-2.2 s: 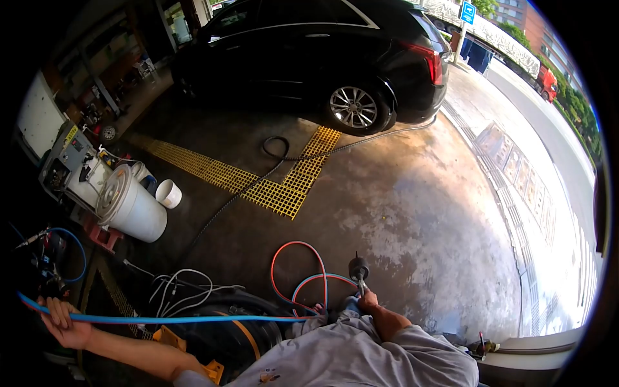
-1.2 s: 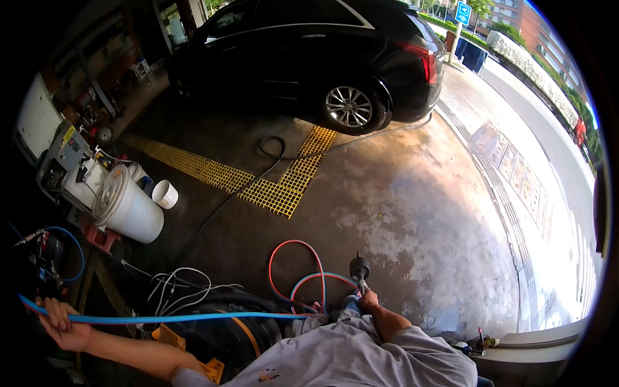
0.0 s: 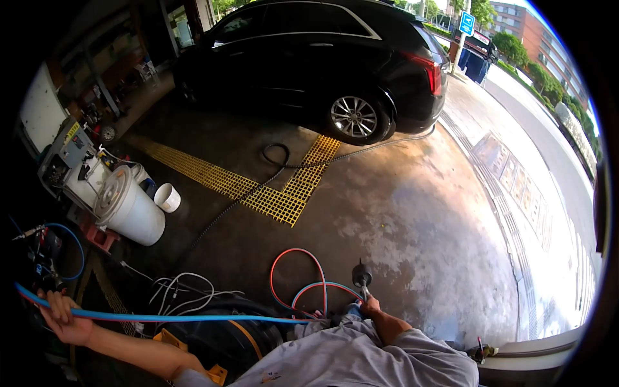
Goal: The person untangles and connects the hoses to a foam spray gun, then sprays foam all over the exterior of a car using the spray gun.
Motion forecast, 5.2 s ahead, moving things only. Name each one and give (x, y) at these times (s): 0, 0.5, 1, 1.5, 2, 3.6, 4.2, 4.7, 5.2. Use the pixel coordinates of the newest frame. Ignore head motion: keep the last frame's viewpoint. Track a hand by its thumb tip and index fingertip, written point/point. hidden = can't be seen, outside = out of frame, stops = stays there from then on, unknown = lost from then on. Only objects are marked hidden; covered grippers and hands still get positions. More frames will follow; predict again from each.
black foam spray gun: (363, 281) (360, 279) (350, 279) (335, 238) (239, 218) (211, 294) (283, 232) (330, 230) (376, 227)
blue and red twin hose: (174, 318) (172, 309) (172, 306) (192, 302) (207, 269) (51, 271) (72, 294) (97, 284) (129, 272)
left hand: (43, 305)/(41, 290) (48, 299)/(48, 287) (159, 300)/(170, 299) (199, 295)/(195, 290) (213, 263)/(225, 262) unknown
right hand: (358, 299)/(365, 296) (358, 299)/(364, 296) (354, 300)/(356, 295) (343, 264)/(348, 262) (262, 260)/(266, 251) (241, 323)/(241, 303) (300, 258)/(301, 252) unknown

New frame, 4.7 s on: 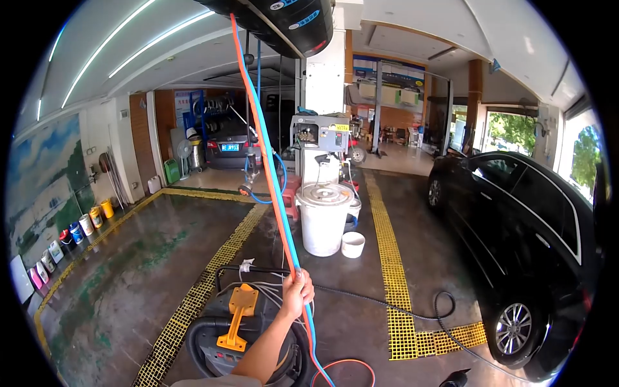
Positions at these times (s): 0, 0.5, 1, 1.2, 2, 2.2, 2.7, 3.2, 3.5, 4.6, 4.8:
black foam spray gun: (412, 385) outside outside outside outside outside outside outside outside outside outside
blue and red twin hose: (295, 239) (321, 263) (344, 327) (345, 325) (356, 319) (355, 318) (343, 331) (362, 336) (362, 334) (356, 337) (369, 343)

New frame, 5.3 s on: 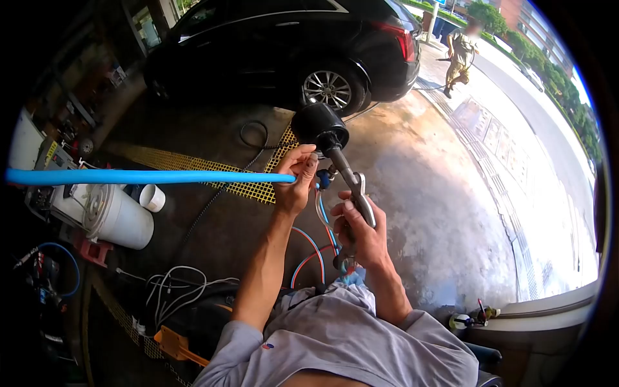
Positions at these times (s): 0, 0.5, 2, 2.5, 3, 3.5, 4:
black foam spray gun: (335, 153) (330, 120) (412, 65) (432, 83) (382, 68) (455, 33) (475, 16)
blue and red twin hose: (251, 177) (254, 167) (356, 86) (376, 88) (357, 76) (379, 37) (426, 45)
left hand: (314, 158)/(313, 145) (323, 152)/(313, 131) (335, 52)/(336, 62) (377, 71)/(378, 78) (355, 63)/(358, 70) (369, 24)/(371, 27) (418, 34)/(417, 34)
right hand: (347, 200)/(341, 194) (329, 170)/(325, 165) (417, 89)/(414, 95) (433, 97)/(434, 100) (395, 84)/(395, 85) (463, 45)/(462, 46) (479, 20)/(480, 24)

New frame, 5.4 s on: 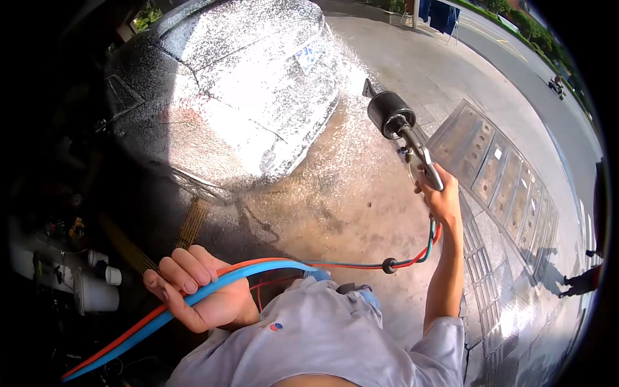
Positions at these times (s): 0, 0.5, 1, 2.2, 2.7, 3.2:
black foam spray gun: (406, 132) (388, 150) (440, 76) outside outside (376, 23)
blue and red twin hose: (237, 272) (399, 143) (432, 62) outside outside (371, 6)
left hand: (160, 283)/(165, 277) (366, 136)/(367, 126) (421, 36)/(423, 35) outside outside outside
right hand: (422, 175)/(420, 172) (414, 163)/(407, 158) (455, 94)/(452, 90) outside (388, 2)/(385, 2) (376, 20)/(374, 20)

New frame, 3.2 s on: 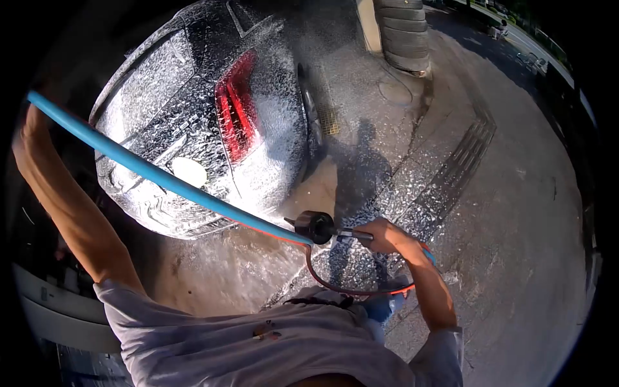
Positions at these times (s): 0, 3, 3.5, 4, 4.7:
black foam spray gun: (334, 231) outside hidden hidden outside
blue and red twin hose: (193, 195) outside hidden hidden outside
right hand: (372, 224)/(364, 217) outside unknown

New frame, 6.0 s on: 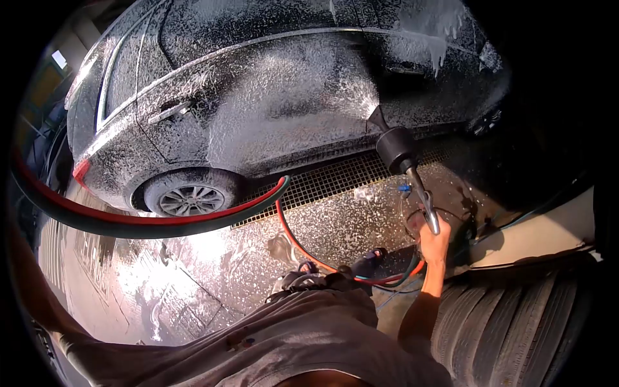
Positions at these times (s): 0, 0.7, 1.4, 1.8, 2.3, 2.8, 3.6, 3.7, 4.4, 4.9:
black foam spray gun: (408, 167) (513, 121) hidden (560, 94) (549, 94) (530, 124) (548, 113) (546, 113) (544, 107) (541, 90)
blue and red twin hose: (222, 222) (374, 76) (481, 61) (494, 77) (500, 75) (495, 97) (524, 100) (523, 98) (528, 102) (533, 93)
right hand: (431, 215)/(431, 205) (530, 159)/(527, 159) unknown

